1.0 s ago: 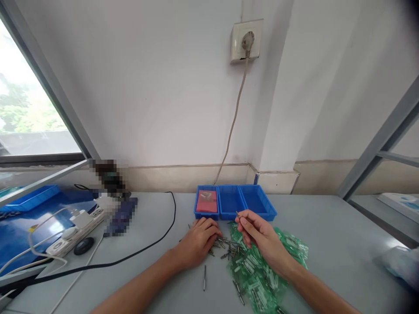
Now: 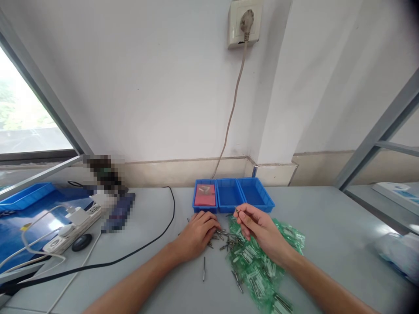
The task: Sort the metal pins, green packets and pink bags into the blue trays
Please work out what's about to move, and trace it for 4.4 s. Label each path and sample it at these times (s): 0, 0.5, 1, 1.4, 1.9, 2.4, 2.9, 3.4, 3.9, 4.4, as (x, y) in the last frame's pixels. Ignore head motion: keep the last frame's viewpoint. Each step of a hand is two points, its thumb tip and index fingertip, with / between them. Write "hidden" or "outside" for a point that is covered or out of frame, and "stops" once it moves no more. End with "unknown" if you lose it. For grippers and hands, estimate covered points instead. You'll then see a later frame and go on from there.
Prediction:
metal pin: (236, 209) (236, 208) (233, 212) (230, 216) (239, 208) (234, 212) (238, 206) (233, 211) (237, 205) (233, 200)
right hand: (239, 210)/(235, 216) (238, 208)/(237, 212) (235, 214)/(238, 216) (235, 215)/(235, 225) (240, 208)/(240, 218) (237, 212)/(240, 216) (241, 206)/(238, 216) (236, 213)/(238, 216) (249, 210)/(238, 209) (234, 220)/(230, 213)

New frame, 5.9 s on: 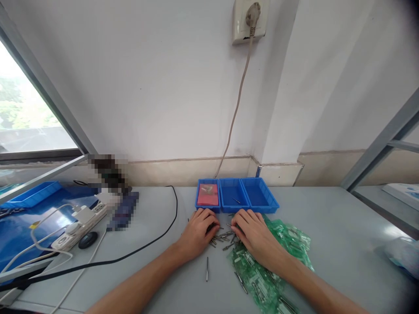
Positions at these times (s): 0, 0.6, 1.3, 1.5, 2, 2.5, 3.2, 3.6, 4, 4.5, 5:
metal pin: (231, 229) (238, 214) (243, 214) (239, 211) (239, 205) (239, 206) (242, 203) (244, 202) stops
left hand: (218, 226)/(219, 228) (218, 225)/(219, 228) (217, 223)/(218, 226) (217, 223)/(218, 226) (213, 219)/(215, 222) (215, 220)/(216, 222) (217, 225)/(218, 228) (221, 236)/(219, 226) (212, 277)/(210, 228) (216, 253)/(214, 223) (221, 241)/(220, 220)
right hand: (234, 225)/(235, 230) (245, 216)/(241, 219) (247, 212)/(245, 217) (243, 214)/(241, 219) (242, 207)/(241, 212) (243, 208)/(241, 213) (245, 207)/(244, 210) (246, 206)/(246, 208) stops

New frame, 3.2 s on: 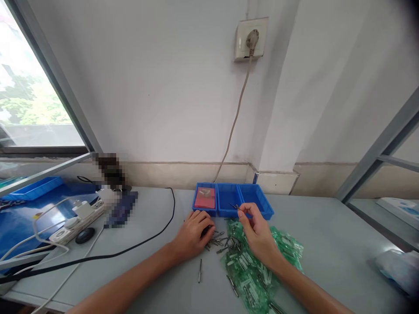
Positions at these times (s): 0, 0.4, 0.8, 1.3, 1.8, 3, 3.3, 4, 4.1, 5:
metal pin: (238, 207) (239, 206) (239, 206) (241, 206) (241, 206) (236, 210) (232, 214) stops
left hand: (213, 227)/(214, 230) (216, 238)/(214, 228) (204, 279)/(206, 230) (210, 255)/(209, 225) (216, 243)/(216, 223) (211, 230)/(210, 230) (212, 230)/(210, 230) (209, 229)/(210, 230) stops

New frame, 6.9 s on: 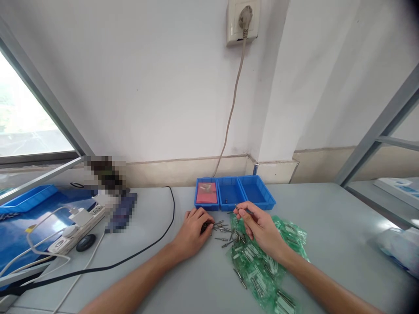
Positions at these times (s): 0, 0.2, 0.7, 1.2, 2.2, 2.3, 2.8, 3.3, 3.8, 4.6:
metal pin: (236, 208) (235, 208) (234, 210) (232, 212) (235, 209) (235, 208) (237, 205) (239, 204) (231, 216) (233, 213)
right hand: (239, 208)/(235, 211) (239, 207)/(235, 211) (236, 210)/(238, 215) (234, 215)/(237, 217) (238, 208)/(237, 213) (237, 209)/(238, 213) (240, 207)/(240, 211) (240, 207)/(240, 213) (235, 218)/(239, 221) (235, 214)/(239, 218)

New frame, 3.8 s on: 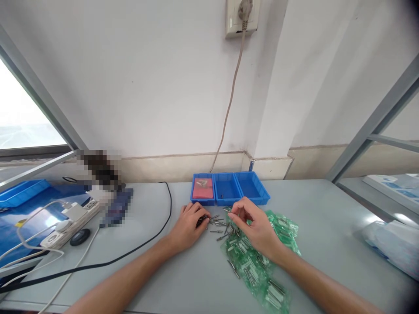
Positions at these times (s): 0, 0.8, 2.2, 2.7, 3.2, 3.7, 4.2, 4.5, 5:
metal pin: (227, 210) (228, 207) (229, 205) (227, 208) (229, 204) (232, 203) (229, 206) (230, 205) (232, 202)
right hand: (231, 212)/(234, 215) (231, 209)/(235, 213) (234, 206)/(231, 210) (229, 209)/(233, 212) (233, 205)/(230, 211) (233, 204)/(235, 208) (230, 207)/(235, 211) (233, 205)/(232, 209) (234, 202)/(233, 206)

